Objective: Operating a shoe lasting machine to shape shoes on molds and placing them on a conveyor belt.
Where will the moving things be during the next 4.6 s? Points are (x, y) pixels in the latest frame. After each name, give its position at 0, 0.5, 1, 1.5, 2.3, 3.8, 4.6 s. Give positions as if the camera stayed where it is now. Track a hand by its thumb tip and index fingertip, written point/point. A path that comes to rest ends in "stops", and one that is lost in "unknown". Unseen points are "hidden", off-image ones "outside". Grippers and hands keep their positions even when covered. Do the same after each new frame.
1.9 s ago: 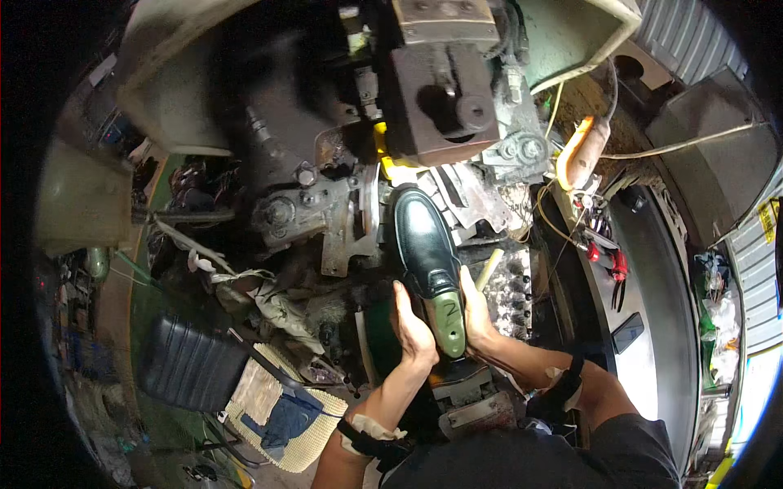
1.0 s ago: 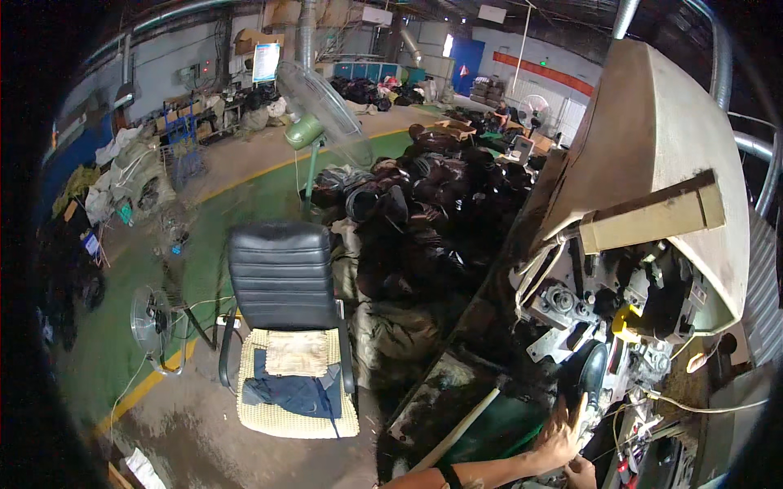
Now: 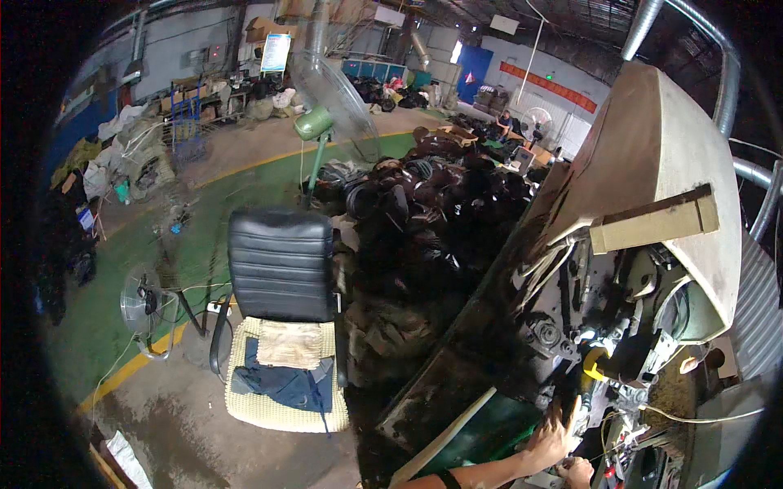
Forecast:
black leather shoe on green last: (585, 397) (583, 402) (580, 403) (583, 408) (566, 402) (578, 487) hidden
left hand: (574, 434)/(574, 397) (570, 429)/(573, 397) (568, 437)/(574, 400) (566, 444)/(563, 439) (561, 430)/(560, 388) (603, 445)/(603, 442) outside
right hand: (556, 462)/(567, 461) (558, 468)/(566, 465) (558, 460)/(567, 460) (563, 457)/(568, 456) (564, 435)/(570, 425) outside unknown

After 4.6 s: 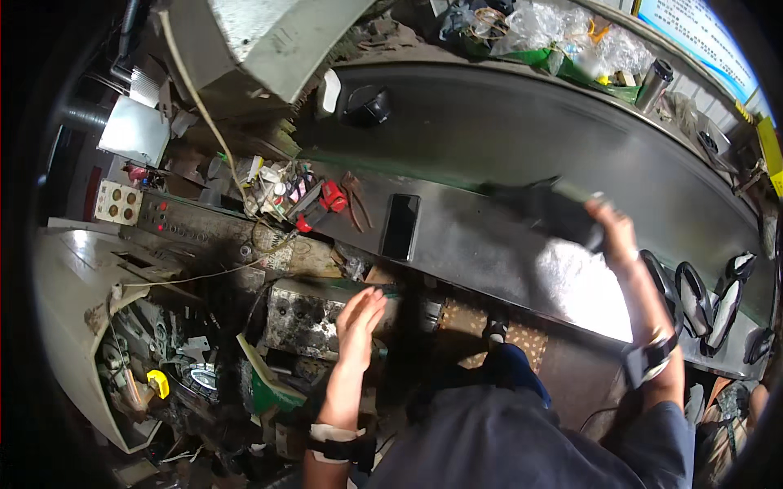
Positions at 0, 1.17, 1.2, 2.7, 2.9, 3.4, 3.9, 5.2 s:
black leather shoe on green last: (557, 211) (676, 212) (676, 212) (676, 212) (676, 212) (676, 212) (676, 212) hidden
black leather loafer upper: (366, 105) (451, 156) (462, 167) (558, 270) (502, 264) (498, 270) (491, 280) (236, 381)
green shoe last with white insole: (328, 93) (328, 93) (328, 93) (494, 233) (492, 204) (510, 303) (510, 316) (242, 425)
left hand: (368, 298)/(372, 289) (427, 115)/(429, 111) (430, 113)/(433, 109) (522, 278)/(524, 277) (496, 206)/(498, 220) (488, 216)/(484, 220) (490, 230)/(472, 224) (230, 421)/(234, 412)
right hand: (593, 205)/(590, 204) (535, 209)/(552, 210) (540, 202)/(556, 210) (582, 312)/(584, 303) (506, 334)/(509, 324) (493, 324)/(522, 298) (497, 341)/(528, 305) (229, 388)/(235, 377)

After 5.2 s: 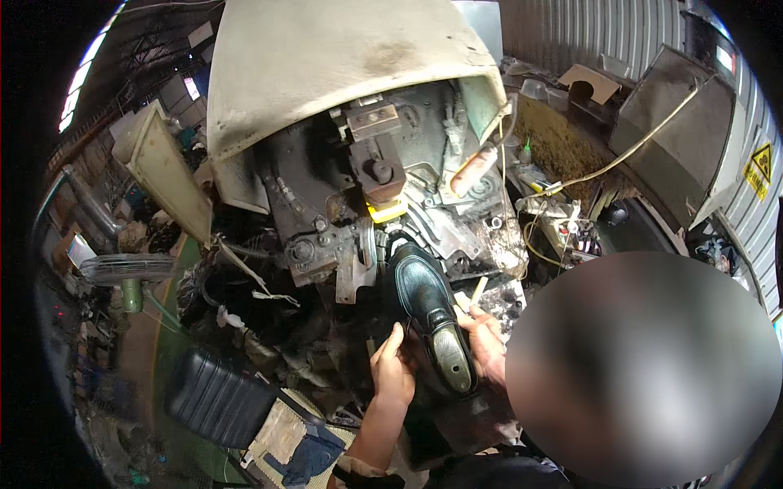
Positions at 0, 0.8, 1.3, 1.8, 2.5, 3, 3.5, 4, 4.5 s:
black leather loafer upper: (426, 300) (421, 288) (420, 291) (421, 289) (428, 281) (417, 279) (417, 279) (408, 283) (412, 288)
green shoe last with white insole: (450, 355) (435, 326) (435, 329) (436, 330) (442, 325) (436, 325) (436, 325) (427, 314) (435, 326)
left hand: (395, 327)/(407, 324) (390, 308)/(402, 306) (395, 307)/(402, 305) (388, 305)/(406, 299) (404, 317)/(412, 315) (386, 421)/(384, 423) (381, 354)/(362, 343) (447, 316)/(392, 296) (426, 298)/(404, 304)
right hand: (458, 308)/(457, 302) (444, 289)/(447, 282) (445, 286)/(455, 274) (451, 284)/(440, 289) (459, 294)/(446, 298) (486, 323)/(488, 309) (488, 322)/(490, 308) (483, 319)/(483, 309) (483, 318)/(488, 322)

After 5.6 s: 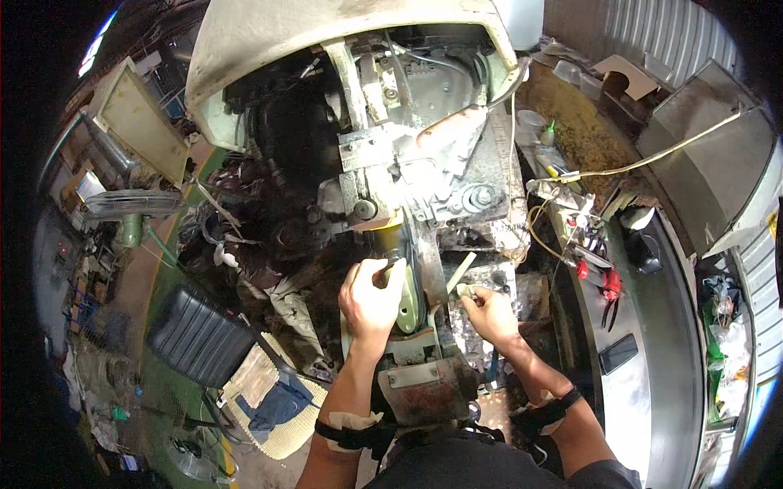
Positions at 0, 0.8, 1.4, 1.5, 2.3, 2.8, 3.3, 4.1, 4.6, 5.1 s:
black leather loafer upper: (394, 254) (395, 258) (377, 269) (368, 305) (641, 421) outside stops
green shoe last with white insole: (406, 303) (402, 298) (404, 299) (408, 349) (646, 437) outside stops
black leather loafer upper: (644, 252) (644, 252) (644, 252) (644, 252) (644, 252) (644, 252) (644, 252) (644, 252) (687, 288) (726, 342)
black shoe with pale insole: hidden hidden hidden hidden outside outside (688, 461) (675, 482) stops
black shoe with pale insole: hidden hidden hidden hidden outside outside outside outside (681, 423) (677, 439)
left hand: (398, 265)/(384, 264) (384, 305)/(376, 295) (337, 316)/(323, 295) (340, 301)/(329, 275) (590, 372)/(585, 369) (598, 377)/(591, 374) (625, 384)/(621, 382) (601, 375)/(597, 371) (650, 322)/(657, 301) (679, 305)/(684, 289)
right hand: (465, 298)/(467, 294) (465, 295)/(476, 277) (380, 334)/(424, 277) (401, 381)/(434, 303) (632, 440)/(631, 436) (639, 487)/(667, 479) (679, 477)/(686, 482) outside (665, 446)/(683, 450) (658, 420)/(653, 421)

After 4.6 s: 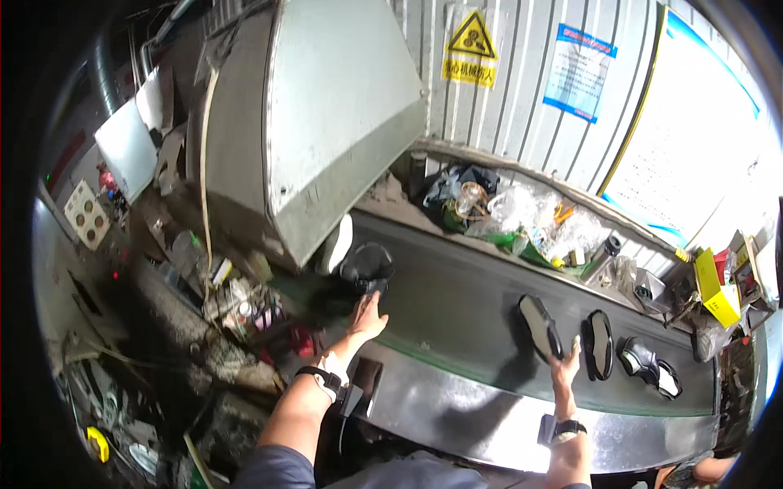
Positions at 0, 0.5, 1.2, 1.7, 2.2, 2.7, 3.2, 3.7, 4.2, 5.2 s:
black leather loafer upper: (366, 269) (453, 365) (510, 406) (510, 433) (457, 404) (451, 432) (393, 465) outside (172, 463) (178, 462)
green shoe last with white insole: (338, 243) (338, 243) (409, 311) (461, 406) (465, 438) (464, 468) outside outside outside outside
black shoe with pale insole: (540, 329) (558, 345) stops
left hand: (386, 315)/(375, 291) (405, 265)/(398, 245) (391, 338)/(408, 327) (477, 424)/(481, 422) (458, 359)/(449, 359) (459, 395)/(443, 390) (366, 428)/(354, 426) outside outside (175, 486)/(175, 478)
right hand: (550, 356)/(578, 335) (489, 380)/(497, 372) (529, 441)/(517, 434) (522, 465)/(530, 451) (447, 453)/(491, 434) (450, 481)/(475, 456) (410, 472)/(418, 438) outside (171, 476)/(174, 453) (171, 464)/(176, 439)

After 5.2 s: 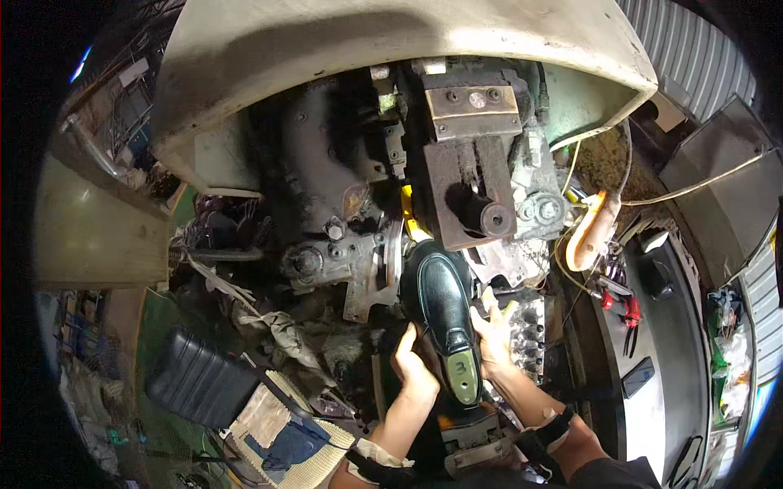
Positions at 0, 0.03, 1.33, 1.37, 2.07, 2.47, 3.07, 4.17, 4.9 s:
black leather loafer upper: (439, 303) (439, 303) (446, 292) (446, 292) (460, 275) (435, 286) (426, 292) (425, 293) (445, 290)
green shoe last with white insole: (462, 375) (462, 375) (473, 360) (473, 360) (470, 311) (448, 324) (439, 325) (442, 340) (456, 330)
left hand: (413, 325)/(423, 317) (413, 325)/(423, 316) (370, 429)/(371, 429) (367, 430)/(368, 429) (496, 332)/(441, 303) (476, 339)/(422, 312) (476, 343)/(422, 314) (461, 327)/(420, 314) (448, 344)/(428, 320)
right hand: (471, 310)/(487, 289) (471, 310)/(488, 288) (539, 346)/(541, 330) (534, 347)/(536, 330) (507, 358)/(515, 349) (501, 353)/(510, 344) (507, 356)/(510, 343) (513, 351)/(513, 338) (462, 376)/(498, 311)

